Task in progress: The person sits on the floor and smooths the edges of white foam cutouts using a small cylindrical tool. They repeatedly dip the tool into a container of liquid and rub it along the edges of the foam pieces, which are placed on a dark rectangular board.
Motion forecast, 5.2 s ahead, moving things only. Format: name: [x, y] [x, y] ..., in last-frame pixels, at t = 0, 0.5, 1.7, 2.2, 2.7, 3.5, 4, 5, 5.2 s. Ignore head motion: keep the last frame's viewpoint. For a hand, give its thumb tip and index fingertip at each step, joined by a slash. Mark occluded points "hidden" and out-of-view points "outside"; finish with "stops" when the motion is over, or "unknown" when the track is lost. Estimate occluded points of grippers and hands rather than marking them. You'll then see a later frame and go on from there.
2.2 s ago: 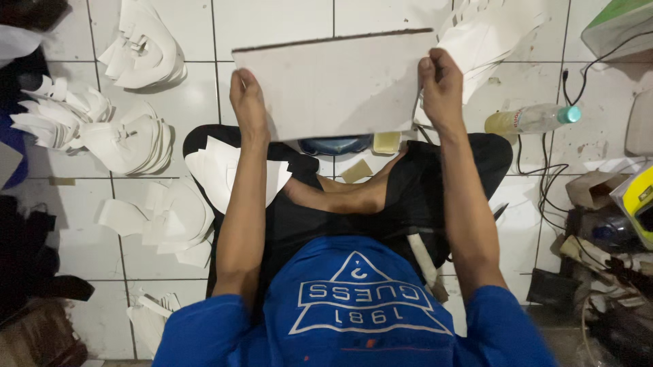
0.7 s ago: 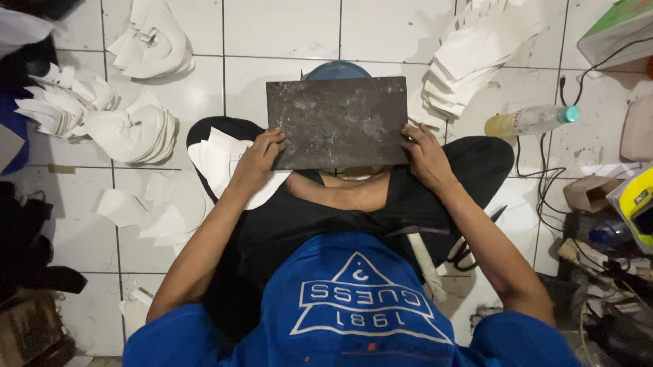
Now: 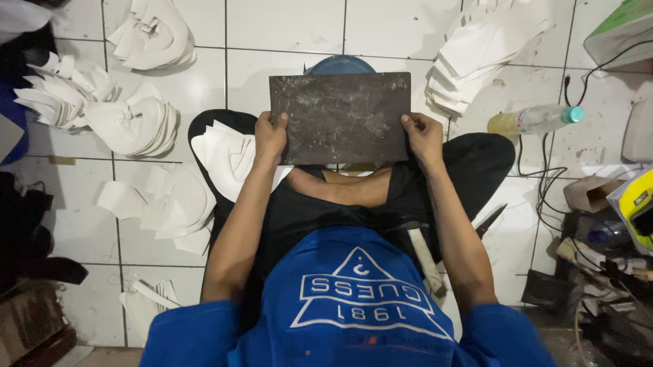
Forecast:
dark rectangular board: [341, 118] [339, 98] [333, 96] stops
small white cylindrical tool: hidden hidden [412, 116] [416, 118] [447, 107] [447, 120] [448, 119] [412, 117] [411, 118]
stack of U-shaped white foam cutouts: [235, 163] [235, 163] [246, 167] [236, 169] [225, 179] [300, 84] [317, 95] [295, 100] [273, 115]
left hand: [283, 113]/[278, 114] [278, 93]/[276, 95] [236, 175]/[210, 181] [228, 183]/[208, 183] [211, 185]/[216, 185] [334, 120]/[320, 84] [323, 137]/[316, 112] [308, 140]/[299, 118] [281, 139]/[265, 110]
right hand: [405, 115]/[406, 115] [402, 97]/[403, 100] [407, 133]/[415, 131] [415, 122]/[419, 119] [448, 103]/[447, 108] [441, 111]/[448, 112] [437, 116]/[445, 116] [403, 131]/[405, 126] [401, 134]/[404, 129]

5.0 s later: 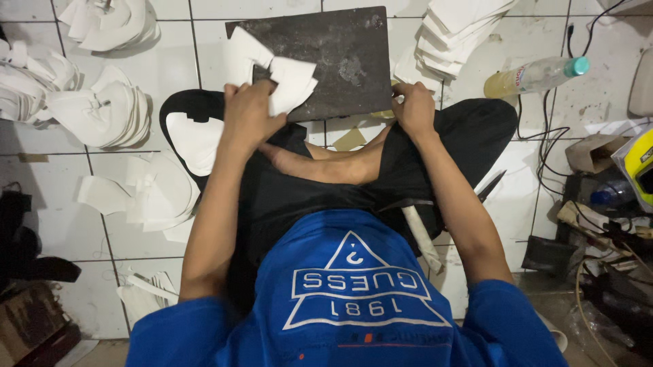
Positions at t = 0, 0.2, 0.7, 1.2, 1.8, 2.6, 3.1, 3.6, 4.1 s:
small white cylindrical tool: [400, 84] [399, 84] [400, 102] [401, 92] [442, 27] [395, 22] [392, 6] [419, 43] [420, 43]
small yellow plastic tub: [386, 112] [386, 112] [386, 112] [389, 100] [421, 33] [376, 30] stops
stack of U-shaped white foam cutouts: [267, 73] [241, 91] [226, 151] [229, 148] [229, 149] [216, 153] stops
U-shaped white foam cutout: hidden hidden hidden hidden hidden [266, 58] [296, 79] [303, 81] [291, 71]
left hand: [286, 117]/[274, 94] [253, 118]/[232, 86] [250, 194]/[235, 162] [256, 192]/[242, 165] [255, 192]/[242, 168] [287, 78]/[262, 40] [310, 126]/[304, 90] [287, 95]/[263, 74] [288, 93]/[269, 64]
right hand: [391, 100]/[393, 95] [390, 103]/[393, 98] [396, 108]/[397, 102] [392, 97]/[397, 93] [438, 35]/[439, 26] [394, 20]/outside [392, 0]/outside [422, 40]/[429, 40] [419, 41]/[427, 39]

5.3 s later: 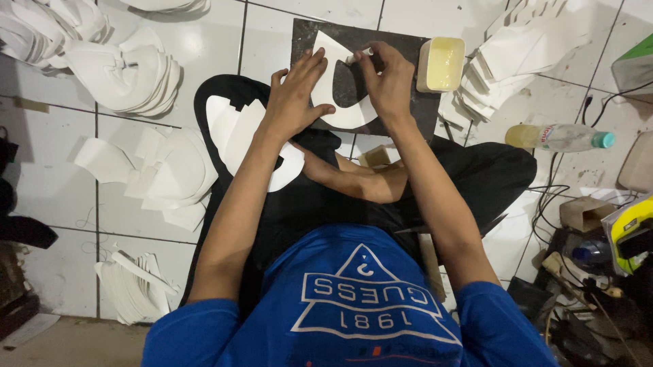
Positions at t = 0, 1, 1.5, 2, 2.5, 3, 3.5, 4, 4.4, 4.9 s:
small white cylindrical tool: [361, 55] [347, 48] [340, 60] [338, 68] [336, 94] [340, 98] [339, 102] [382, 93] [461, 64] [482, 59]
left hand: [332, 110]/[327, 62] [334, 112]/[321, 51] [335, 109]/[317, 82] [334, 123]/[319, 59] [333, 123]/[318, 60] [333, 124]/[317, 59] [333, 124]/[319, 59] [333, 122]/[317, 62] [353, 135]/[356, 121] [386, 153]/[378, 116]
right hand: [360, 51]/[362, 56] [347, 44]/[349, 46] [343, 56]/[340, 59] [344, 65]/[338, 62] [342, 93]/[338, 100] [347, 101]/[339, 105] [349, 102]/[336, 102] [390, 98]/[389, 90] [454, 62]/[464, 57] [482, 58]/[487, 55]

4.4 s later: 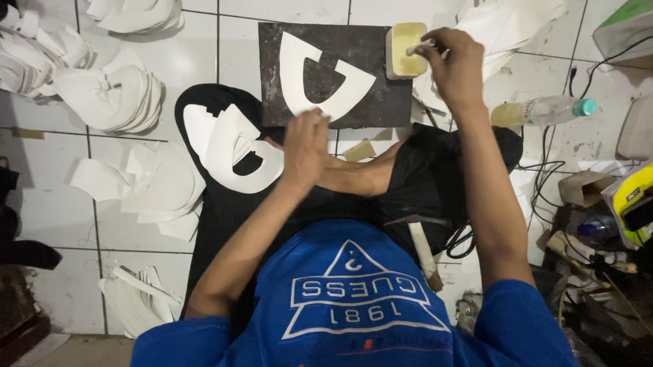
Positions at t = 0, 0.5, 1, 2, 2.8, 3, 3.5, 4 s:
small white cylindrical tool: [420, 47] [433, 38] [436, 66] [340, 61] [345, 79] [341, 85] [333, 96] [333, 97]
left hand: [326, 129]/[326, 115] [362, 145]/[348, 108] [360, 138]/[347, 105] [350, 137]/[347, 105] [354, 145]/[346, 110] [349, 142]/[345, 112] [359, 152]/[343, 114] [359, 157]/[344, 123]
right hand: [413, 46]/[422, 40] [434, 37]/[438, 34] [438, 66]/[443, 64] [351, 61]/[337, 60] [354, 80]/[347, 76] [352, 85]/[344, 84] [339, 92]/[334, 89] [336, 96]/[336, 92]

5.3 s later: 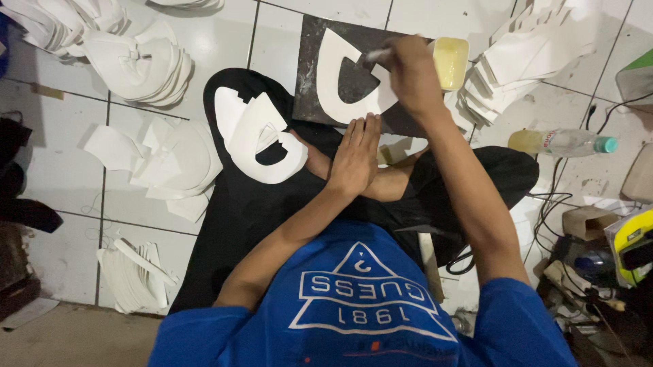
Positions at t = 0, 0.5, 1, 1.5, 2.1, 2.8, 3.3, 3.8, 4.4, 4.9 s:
small white cylindrical tool: [377, 55] [388, 83] [372, 96] [384, 89] [358, 46] [415, 37] [540, 173] [624, 207] [616, 184] [600, 178]
U-shaped white foam cutout: [355, 80] [355, 80] [355, 80] [355, 80] [355, 80] [355, 80] [354, 82] [358, 85] outside outside
left hand: [373, 149]/[379, 117] [371, 150]/[376, 117] [385, 143]/[376, 119] [376, 153]/[378, 116] [371, 148]/[378, 116] [384, 148]/[379, 118] [329, 110]/[314, 90] [327, 107]/[322, 97] outside [262, 0]/outside
right hand: [383, 52]/[382, 48] [396, 82]/[392, 78] [380, 97]/[377, 89] [391, 89]/[388, 83] [363, 45]/[360, 43] [431, 46]/[424, 31] [546, 179]/[547, 177] [630, 218]/[636, 215] [625, 195]/[626, 191] [613, 185]/[609, 185]

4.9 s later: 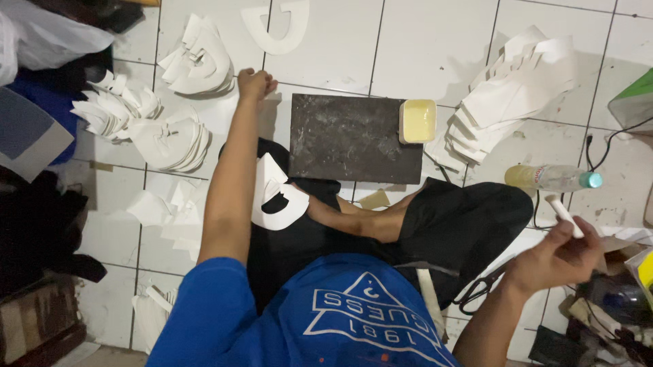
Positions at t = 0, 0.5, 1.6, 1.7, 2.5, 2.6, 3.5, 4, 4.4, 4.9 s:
small white cylindrical tool: [564, 216] [428, 167] [398, 177] [434, 169] [469, 148] [470, 148] [444, 131] [423, 120] [435, 135] [408, 130]
U-shaped white foam cutout: hidden hidden hidden hidden [275, 203] [268, 206] [338, 135] stops
left hand: [263, 77]/[252, 71] [384, 183]/[383, 167] [386, 180]/[403, 181] [377, 203]/[380, 191] [256, 203]/[241, 210] [255, 202]/[244, 203] [318, 159]/[293, 141] [358, 181]/[358, 158] [359, 179]/[359, 156] [312, 133]/[319, 115]
right hand: [574, 224]/[576, 222] [445, 166]/[437, 164] [407, 189]/[410, 183] [436, 172]/[437, 163] [476, 151]/[481, 145] [479, 153]/[482, 146] [443, 134]/[450, 126] [419, 123]/[419, 119] [432, 139]/[431, 130] [410, 132]/[412, 127]

